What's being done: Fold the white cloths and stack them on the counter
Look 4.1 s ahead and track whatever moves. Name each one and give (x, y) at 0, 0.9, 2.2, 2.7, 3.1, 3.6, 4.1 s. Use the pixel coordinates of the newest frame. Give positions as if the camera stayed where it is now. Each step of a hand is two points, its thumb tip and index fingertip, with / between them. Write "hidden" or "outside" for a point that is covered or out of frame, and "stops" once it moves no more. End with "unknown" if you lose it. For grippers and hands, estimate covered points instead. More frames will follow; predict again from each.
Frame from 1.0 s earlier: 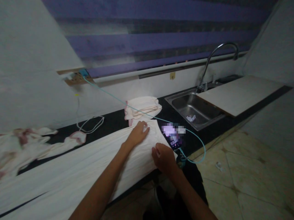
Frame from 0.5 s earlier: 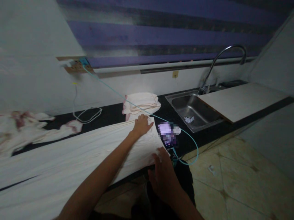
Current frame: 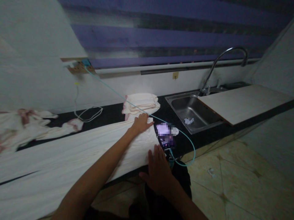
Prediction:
long white trousers: (69, 164) (61, 168) (55, 191) (46, 192) (38, 194) (26, 195) (6, 204)
left hand: (153, 122)/(149, 119) (155, 120)/(151, 121) (163, 153)/(159, 153) (156, 159)/(158, 156) (153, 164)/(154, 158) (149, 169)/(154, 164) (130, 161)/(131, 161)
right hand: (139, 175)/(149, 151) (133, 149)/(144, 137) (159, 170)/(154, 161) (159, 171)/(154, 172) (157, 157)/(154, 151) (141, 130)/(138, 131) (141, 130)/(138, 131)

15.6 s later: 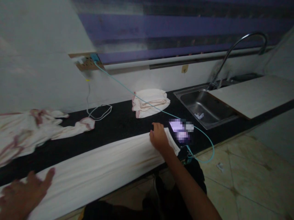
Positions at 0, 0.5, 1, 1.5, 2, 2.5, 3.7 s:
right hand: (151, 131)/(150, 126) (143, 136)/(149, 127) (151, 130)/(151, 131) (151, 130)/(153, 133) (150, 130)/(154, 135) (159, 138)/(157, 137) (173, 151)/(176, 149)

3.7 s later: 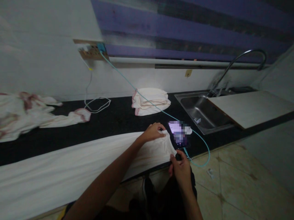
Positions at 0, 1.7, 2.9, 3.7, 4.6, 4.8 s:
long white trousers: (69, 171) (55, 193) outside (58, 209) outside outside
left hand: (165, 135)/(165, 131) (166, 137)/(166, 133) (170, 135)/(168, 133) (174, 131)/(169, 128) (173, 135)/(166, 132) (173, 136)/(165, 132)

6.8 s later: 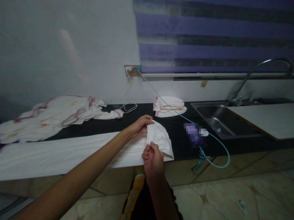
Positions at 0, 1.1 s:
long white trousers: (85, 153) (75, 154)
left hand: (155, 124)/(153, 119) (133, 132)/(133, 126)
right hand: (149, 141)/(151, 146) (126, 147)/(126, 153)

